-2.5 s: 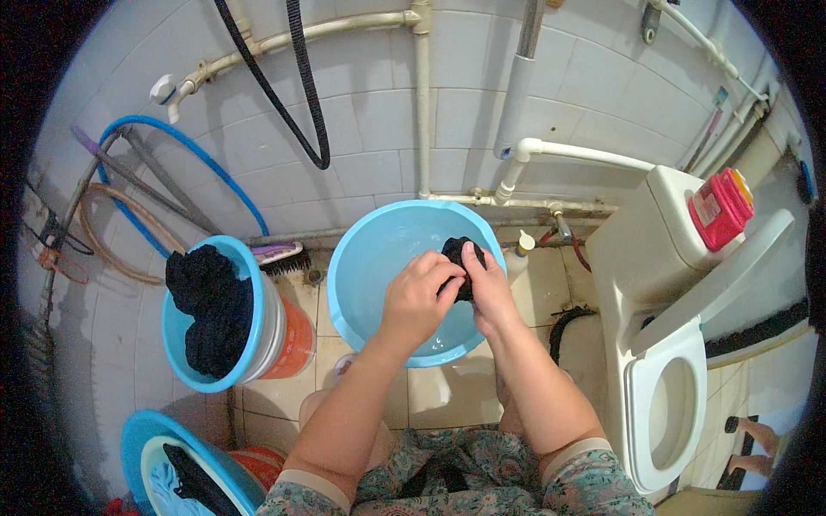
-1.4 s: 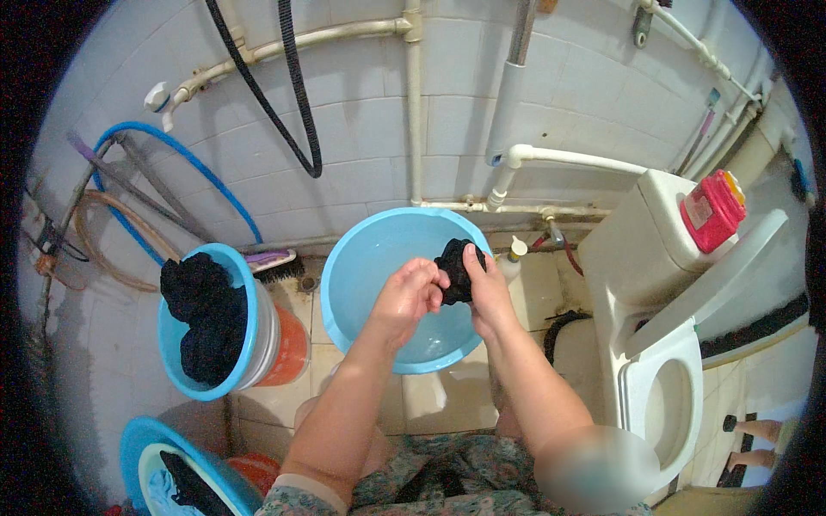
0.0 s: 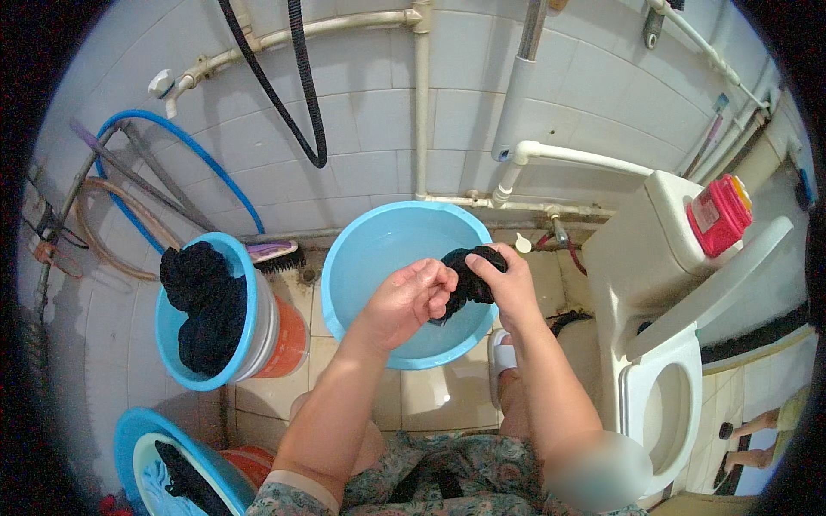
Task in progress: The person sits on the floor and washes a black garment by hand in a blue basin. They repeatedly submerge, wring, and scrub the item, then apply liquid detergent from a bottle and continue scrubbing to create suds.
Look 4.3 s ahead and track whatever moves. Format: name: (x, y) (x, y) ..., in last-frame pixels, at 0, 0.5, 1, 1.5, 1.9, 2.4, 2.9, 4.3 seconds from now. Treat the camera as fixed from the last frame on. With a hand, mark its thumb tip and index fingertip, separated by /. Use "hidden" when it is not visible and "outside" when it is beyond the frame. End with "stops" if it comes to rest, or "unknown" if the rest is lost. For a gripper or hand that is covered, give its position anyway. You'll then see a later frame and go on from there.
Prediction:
small black garment: (469, 277) (462, 296) (461, 314) (460, 312) (458, 310) (493, 302) (506, 330) (440, 315)
left hand: (431, 261)/(438, 280) (427, 262)/(431, 269) (428, 257)/(430, 282) (434, 259)/(442, 268) (442, 263)/(447, 263) (475, 322)/(463, 266) (476, 312)/(480, 284) (417, 279)/(445, 275)
right hand: (472, 260)/(479, 258) (470, 258)/(463, 246) (468, 263)/(459, 252) (466, 264)/(459, 253) (467, 264)/(460, 252) (530, 255)/(521, 247) (556, 334)/(531, 318) (472, 290)/(454, 284)

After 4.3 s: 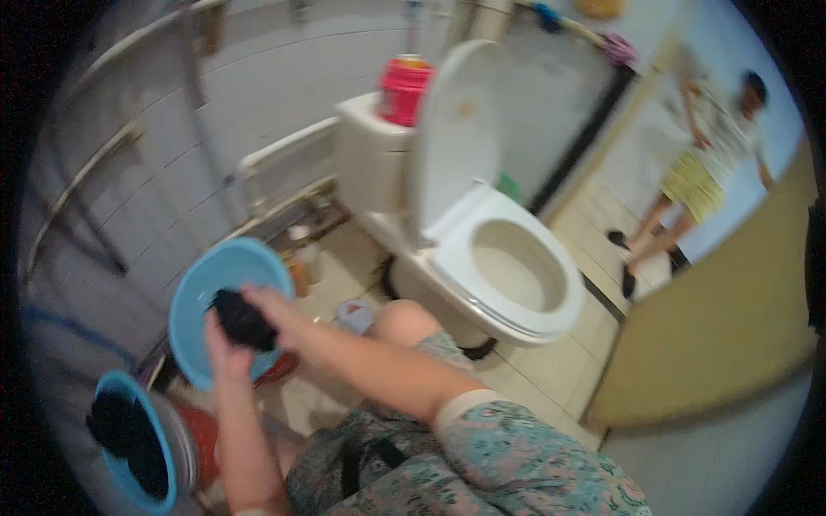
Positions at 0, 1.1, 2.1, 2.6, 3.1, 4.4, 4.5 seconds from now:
small black garment: (244, 320) (251, 302) (225, 332) (243, 325) (242, 301) (251, 309) (257, 294)
left hand: (214, 306)/(231, 292) (218, 299)/(231, 288) (226, 322)/(213, 309) (234, 321)/(230, 304) (228, 301)/(229, 289) (235, 303)/(246, 296) (232, 296)/(245, 291)
right hand: (246, 287)/(238, 293) (250, 261)/(243, 274) (252, 266)/(250, 263) (247, 276)/(247, 276) (267, 264)/(240, 281) (236, 278)/(235, 275) (253, 264)/(248, 249)

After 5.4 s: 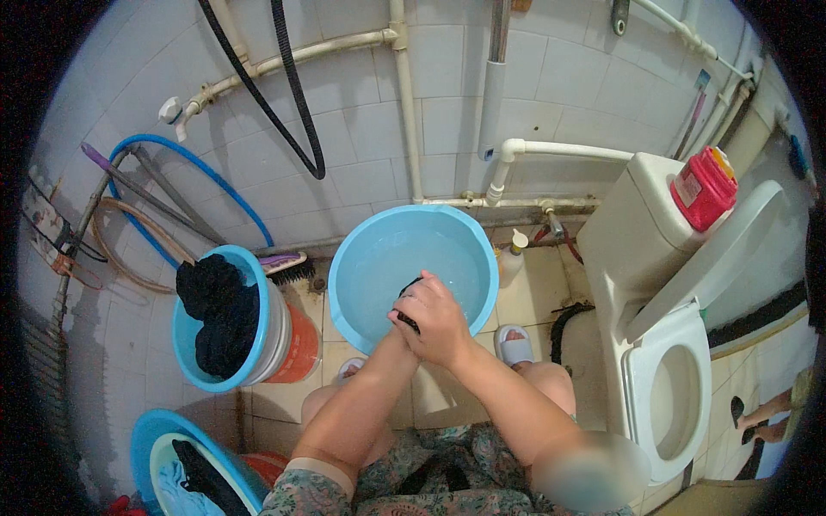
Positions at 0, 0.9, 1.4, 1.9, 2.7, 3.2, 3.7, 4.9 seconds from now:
small black garment: (410, 307) (452, 273) (429, 293) (445, 288) (424, 289) (428, 287) (481, 292) (445, 305)
left hand: (413, 271)/(434, 271) (413, 251)/(436, 243) (419, 254)/(445, 261) (420, 265)/(438, 265) (395, 250)/(425, 266) (404, 260)/(420, 259) (414, 280)/(421, 269) (417, 265)/(453, 274)
right hand: (396, 317)/(398, 304) (488, 250)/(453, 247) (405, 330)/(408, 318) (466, 252)/(454, 256) (401, 316)/(414, 301) (450, 265)/(446, 264) (510, 280)/(500, 275) (433, 322)/(439, 294)

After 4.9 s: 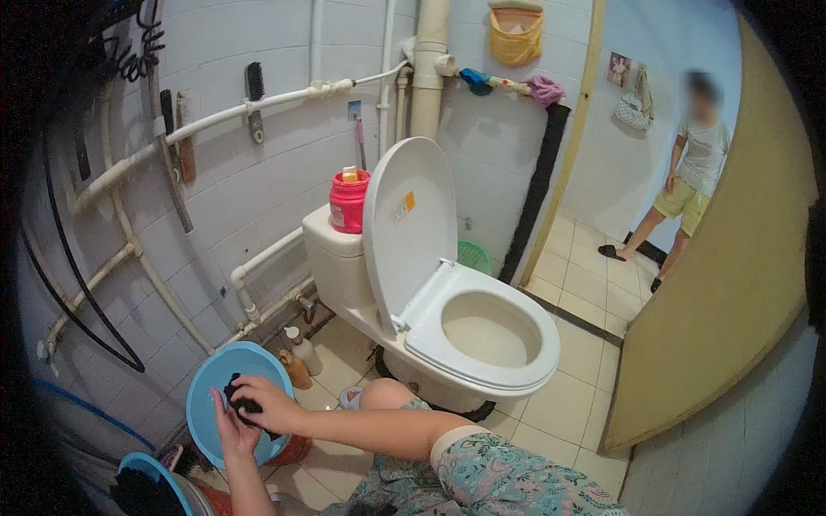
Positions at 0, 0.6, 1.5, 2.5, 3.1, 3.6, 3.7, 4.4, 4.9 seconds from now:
small black garment: (245, 401) (248, 411) (230, 407) (269, 418) (238, 397) (246, 391) (243, 394) (247, 404) (245, 410)
left hand: (214, 388)/(237, 381) (225, 405)/(235, 395) (184, 407)/(187, 402) (204, 412)/(205, 409) (214, 395)/(224, 384) (221, 393)/(242, 385) (217, 387)/(237, 377) (226, 394)/(239, 390) (223, 399)/(235, 396)
right hand: (246, 415)/(235, 397) (230, 386)/(227, 392) (238, 379)/(240, 372) (272, 398)/(266, 395) (242, 379)/(240, 370) (231, 369)/(235, 365) (230, 375)/(230, 370) (237, 376)/(236, 379) (237, 384)/(236, 383)

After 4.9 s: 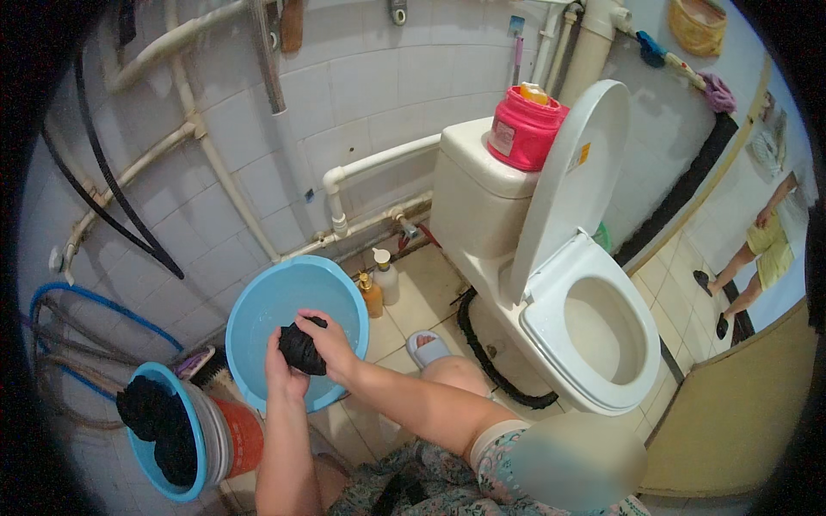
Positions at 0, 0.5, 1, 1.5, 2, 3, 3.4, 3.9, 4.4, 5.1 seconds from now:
small black garment: (302, 348) (296, 354) (299, 348) (313, 354) (318, 338) (312, 354) (312, 342) (320, 337) stops
left hand: (277, 329)/(293, 326) (266, 329)/(275, 326) (241, 326)/(265, 306) (323, 357)/(322, 330) (335, 354)/(309, 332) (340, 370)/(337, 362) (330, 356)/(309, 343) (293, 334)/(298, 327) (304, 337)/(303, 326) (310, 338)/(309, 328)
right hand: (300, 317)/(299, 313) (298, 324)/(284, 335) (297, 325)/(287, 320) (298, 334)/(297, 330) (302, 317)/(303, 312) (292, 328)/(292, 330) (305, 313)/(305, 314) (326, 301)/(319, 302) stops

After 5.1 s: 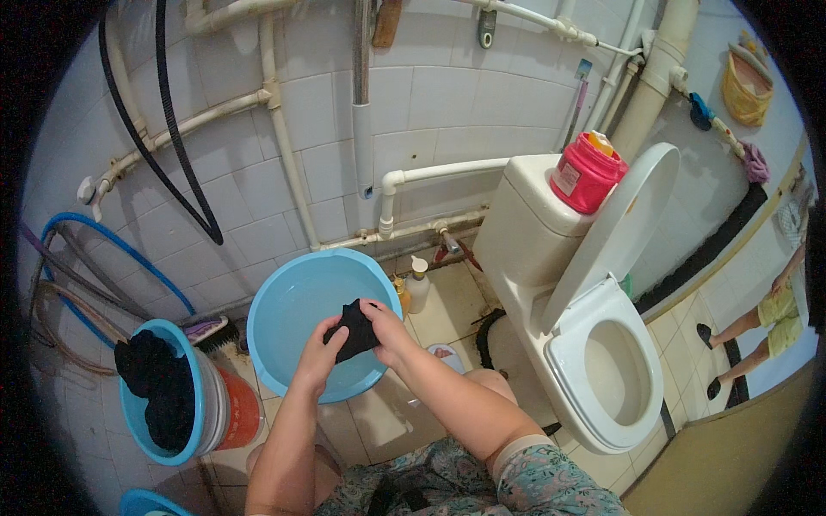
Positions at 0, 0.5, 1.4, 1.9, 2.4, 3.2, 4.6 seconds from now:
small black garment: (354, 332) (354, 331) (355, 333) (348, 335) (373, 372) (414, 385) (421, 392)
right hand: (364, 300)/(357, 302) (362, 301)/(354, 303) (359, 302)/(353, 304) (351, 311)/(347, 308) (366, 377)/(374, 344) (426, 374)/(419, 367) (435, 380)/(427, 377)

